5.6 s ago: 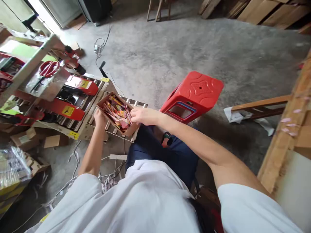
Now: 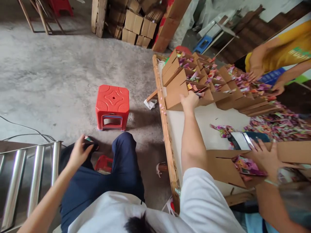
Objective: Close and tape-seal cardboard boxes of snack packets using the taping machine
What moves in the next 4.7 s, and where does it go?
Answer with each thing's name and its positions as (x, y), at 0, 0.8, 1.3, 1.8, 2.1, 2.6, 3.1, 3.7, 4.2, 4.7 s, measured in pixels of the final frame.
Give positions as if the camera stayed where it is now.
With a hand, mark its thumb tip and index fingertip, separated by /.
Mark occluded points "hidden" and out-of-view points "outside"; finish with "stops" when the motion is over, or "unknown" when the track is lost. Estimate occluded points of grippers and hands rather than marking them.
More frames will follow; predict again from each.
cardboard box of snack packets: (186, 93) outside outside outside outside hidden hidden hidden hidden hidden
cardboard box of snack packets: hidden hidden hidden hidden hidden (205, 198) (233, 170) outside outside outside
right hand: (181, 96)/(186, 94) (61, 205)/(65, 208) outside outside outside (102, 160)/(97, 155) (231, 170)/(245, 173) outside (43, 189)/(46, 198) outside

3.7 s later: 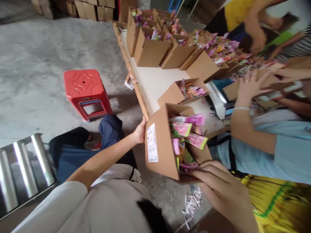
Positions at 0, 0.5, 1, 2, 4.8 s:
cardboard box of snack packets: (175, 142) outside outside outside hidden
cardboard box of snack packets: (182, 93) (182, 93) hidden hidden outside
left hand: (146, 116)/(156, 126) outside outside outside unknown
right hand: (193, 173)/(188, 176) (17, 162)/(24, 169) outside outside outside

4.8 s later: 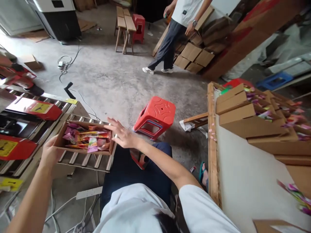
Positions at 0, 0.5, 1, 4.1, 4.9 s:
cardboard box of snack packets: (86, 138) (89, 142) (92, 144) hidden hidden
right hand: (109, 138)/(100, 132) (93, 146)/(89, 138) (98, 141)/(97, 128) (108, 143)/(102, 148) (96, 142)/(85, 145)

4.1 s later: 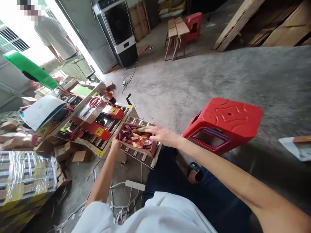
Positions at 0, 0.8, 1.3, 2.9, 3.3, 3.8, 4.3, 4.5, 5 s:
cardboard box of snack packets: hidden hidden hidden hidden hidden hidden (146, 134) (138, 138) (138, 137)
right hand: (155, 136)/(150, 140) (145, 134)/(138, 134) (148, 137)/(145, 140) unknown

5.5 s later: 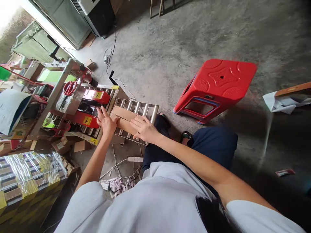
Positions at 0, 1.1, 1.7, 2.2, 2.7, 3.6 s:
cardboard box of snack packets: hidden hidden hidden outside (124, 117) (132, 120)
left hand: (118, 117)/(105, 106) (237, 139)/(240, 122) outside unknown

